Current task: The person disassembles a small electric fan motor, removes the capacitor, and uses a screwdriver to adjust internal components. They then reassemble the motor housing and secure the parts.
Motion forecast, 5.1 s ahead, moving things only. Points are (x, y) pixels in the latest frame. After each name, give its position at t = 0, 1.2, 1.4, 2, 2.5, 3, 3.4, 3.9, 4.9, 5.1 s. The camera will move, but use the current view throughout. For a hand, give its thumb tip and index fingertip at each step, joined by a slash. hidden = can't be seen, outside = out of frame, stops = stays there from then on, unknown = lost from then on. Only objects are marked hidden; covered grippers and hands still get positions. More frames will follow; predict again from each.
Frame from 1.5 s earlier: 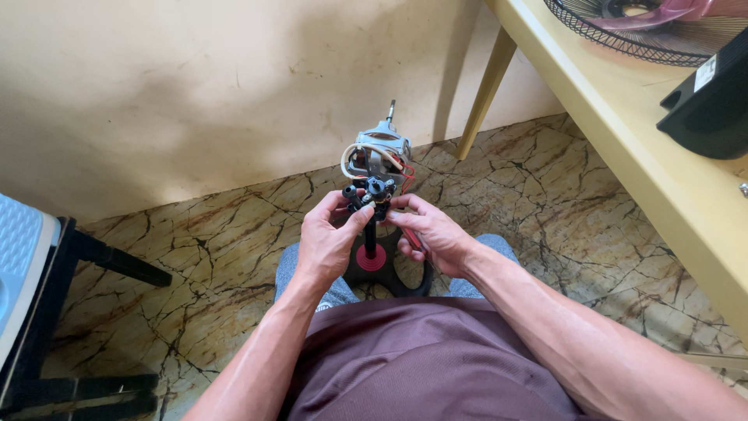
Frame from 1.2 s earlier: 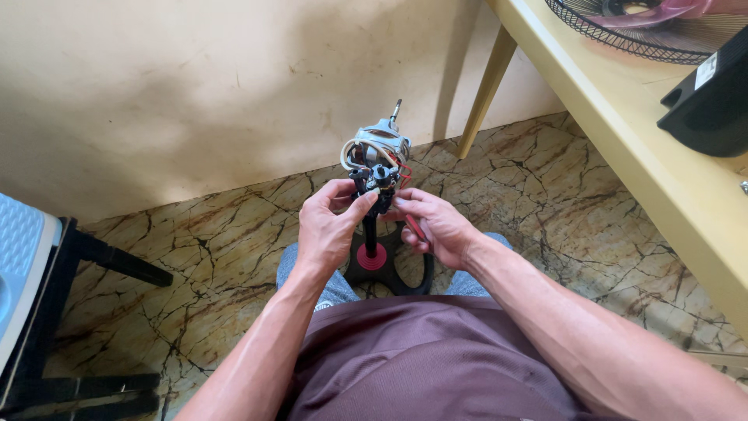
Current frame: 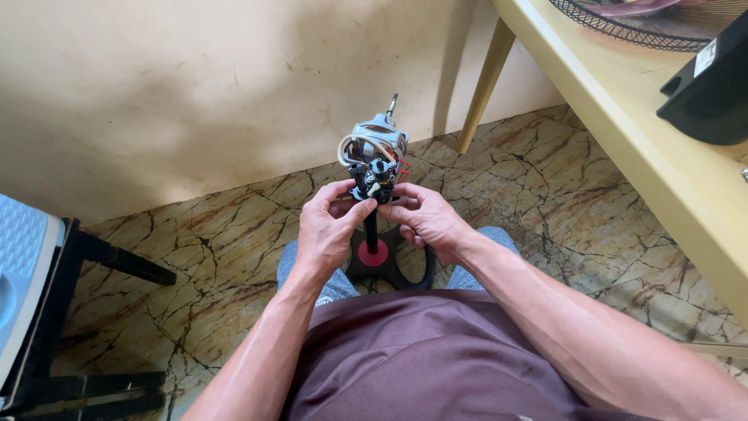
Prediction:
black gearbox cover with knob and gear shaft: (373, 175) (375, 181) (372, 182) (345, 177) (341, 172) (339, 174) (341, 176) (343, 176) (330, 179) (330, 178)
left hand: (372, 205)/(360, 181) (388, 192)/(369, 179) (385, 192)/(366, 180) (355, 181)/(348, 170) (345, 174)/(344, 167) (332, 173)/(337, 171) (332, 175)/(340, 173) (328, 175)/(343, 173) (315, 186)/(324, 185) (317, 186)/(328, 188)
right hand: (381, 208)/(378, 197) (383, 210)/(387, 206) (381, 211)/(385, 206) (382, 220)/(391, 209) (385, 217)/(391, 207) (380, 216)/(388, 207) (374, 218)/(384, 206) (373, 208)/(378, 198) (412, 215)/(412, 223) (411, 200)/(410, 216)

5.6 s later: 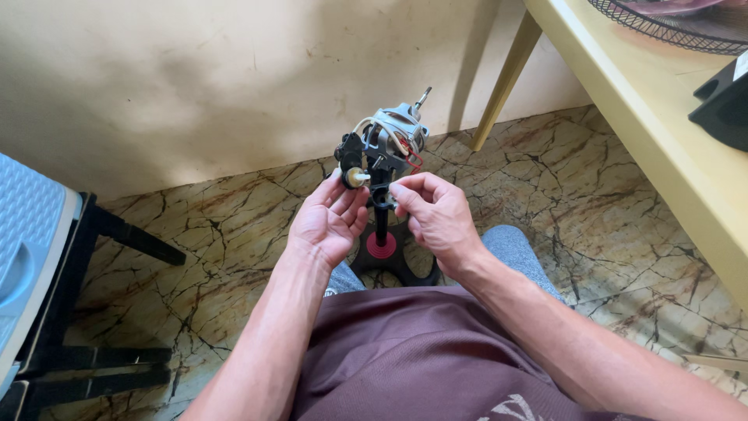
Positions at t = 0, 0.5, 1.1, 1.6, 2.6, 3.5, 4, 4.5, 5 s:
black gearbox cover with knob and gear shaft: (349, 163) (361, 166) (365, 168) (366, 168) (367, 171) (352, 167) stops
left hand: (335, 174)/(349, 177) (346, 177)/(356, 181) (342, 175)/(356, 185) (343, 178)/(356, 189) (346, 176)/(357, 188) (329, 168)/(330, 178) (336, 165)/(337, 170) (327, 176)/(336, 183) (333, 181)/(345, 184)
right hand: (396, 188)/(394, 190) (388, 184)/(393, 183) (394, 180)/(395, 184) (393, 186)/(395, 185) (401, 187)/(401, 189) (403, 210)/(412, 190) (396, 212)/(404, 199) stops

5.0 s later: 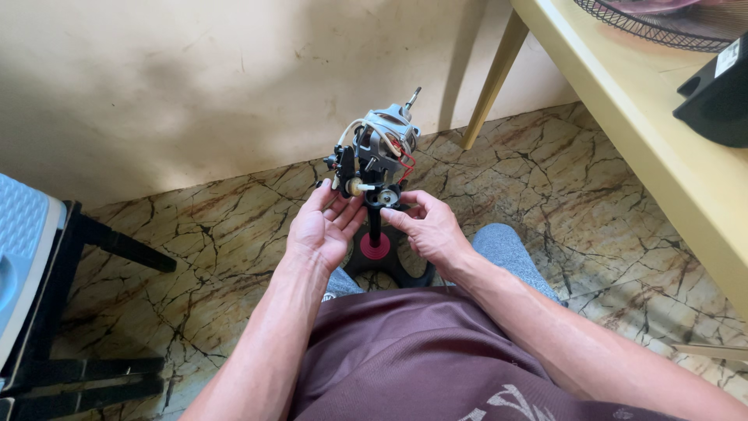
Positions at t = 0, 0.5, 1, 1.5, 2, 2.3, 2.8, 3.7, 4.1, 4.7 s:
black gearbox cover with knob and gear shaft: (344, 171) (346, 173) (343, 169) (341, 163) (348, 165) (353, 167) (357, 168) (365, 173) (367, 173) (353, 170)
left hand: (325, 183)/(337, 186) (327, 183)/(338, 187) (322, 174)/(326, 181) (319, 172)/(334, 180) (321, 172)/(336, 178) (324, 173)/(340, 171) (326, 177)/(342, 175) (322, 171)/(341, 176) (322, 169)/(347, 177) (305, 160)/(327, 167)
right hand: (386, 212)/(393, 201) (386, 211)/(394, 198) (386, 212)/(395, 200) (386, 211)/(397, 200) (393, 202)/(403, 184) (390, 197)/(390, 184) (392, 194)/(389, 188) (400, 196)/(396, 194) (401, 198)/(397, 196) (404, 207)/(408, 197)

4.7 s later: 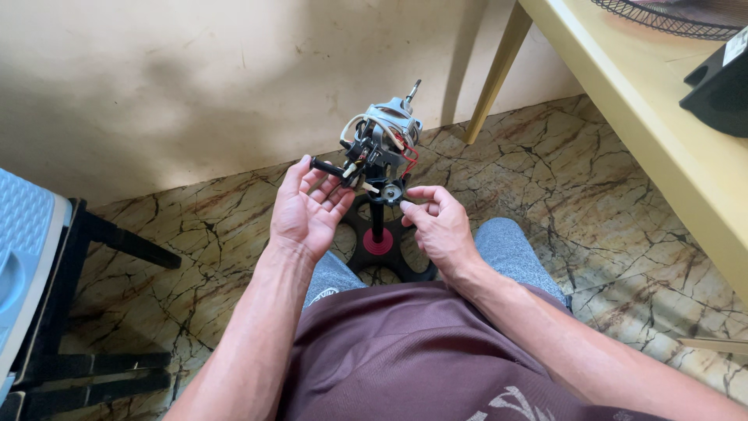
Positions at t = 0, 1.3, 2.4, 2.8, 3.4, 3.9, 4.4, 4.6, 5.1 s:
black gearbox cover with knob and gear shaft: (352, 167) (347, 166) (354, 168) (355, 170) (355, 174) (357, 175) (358, 172) (358, 170) (374, 169)
left hand: (304, 158)/(326, 165) (305, 168)/(331, 173) (306, 163)/(326, 168) (307, 165)/(327, 169) (309, 166)/(328, 171) (336, 176)/(337, 170) (346, 176)/(343, 168) (347, 172)/(343, 165) (368, 181)/(361, 173)
right hand: (405, 204)/(408, 194) (407, 196)/(403, 198) (404, 204)/(401, 202) (402, 201)/(398, 203) (398, 200)/(399, 213) stops

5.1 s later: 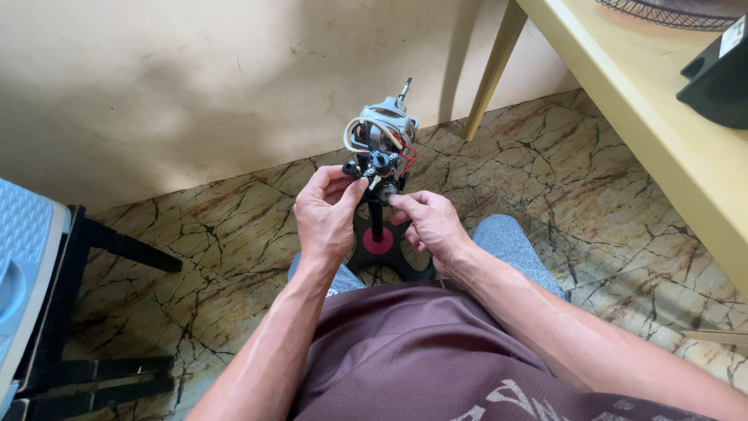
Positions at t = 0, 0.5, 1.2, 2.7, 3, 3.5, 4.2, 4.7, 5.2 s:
black gearbox cover with knob and gear shaft: (370, 168) (382, 173) (385, 175) (388, 177) (391, 176) (388, 173) (384, 170) stops
red-handled screwdriver: hidden hidden hidden (427, 232) (428, 230) (430, 227) (404, 212) stops
left hand: (364, 180)/(358, 172) (372, 193)/(367, 181) (367, 169)/(380, 184) (373, 171)/(382, 181) (376, 171)/(387, 183) (363, 171)/(368, 179) (373, 184)/(367, 176) stops
right hand: (395, 197)/(398, 208) (395, 198)/(398, 208) (398, 198)/(402, 208) (407, 196)/(408, 208) (408, 194)/(411, 205) (409, 192)/(413, 202) (401, 188)/(407, 202) stops

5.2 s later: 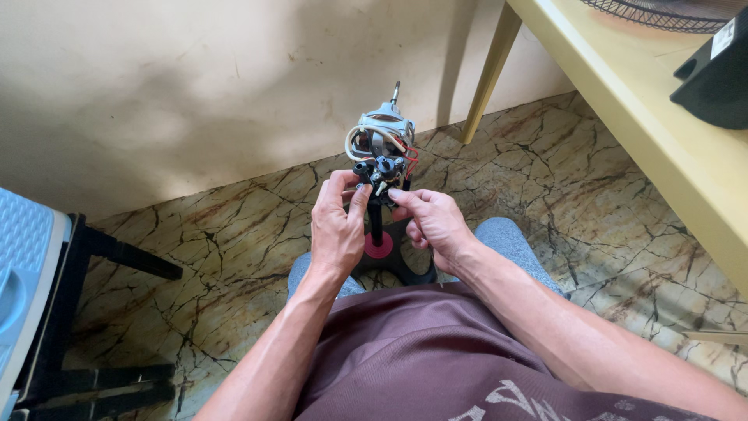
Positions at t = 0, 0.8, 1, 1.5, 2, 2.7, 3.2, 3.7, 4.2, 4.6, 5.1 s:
black gearbox cover with knob and gear shaft: (379, 173) (380, 174) (381, 174) (379, 173) (376, 170) (381, 169) (384, 173) (388, 173) (394, 176) stops
round black gearbox housing: (386, 198) (389, 198) (390, 199) (388, 198) (387, 197) (390, 196) (400, 195) stops
left hand: (366, 186)/(361, 179) (370, 192)/(364, 184) (371, 192)/(364, 183) (371, 183)/(364, 176) (370, 178)/(362, 171) (371, 178)/(364, 175) (382, 190)/(372, 179) (393, 199)/(379, 180) (393, 201)/(386, 186) (394, 202)/(388, 185) (392, 203)/(383, 181)
right hand: (396, 192)/(403, 206) (401, 191)/(405, 205) (401, 191)/(406, 205) (399, 191)/(405, 207) (398, 193)/(400, 206) (401, 196)/(398, 199) (418, 189)/(413, 200) (413, 197)/(409, 198) (420, 193)/(414, 196) (419, 197)/(413, 194) (418, 195)/(413, 185)

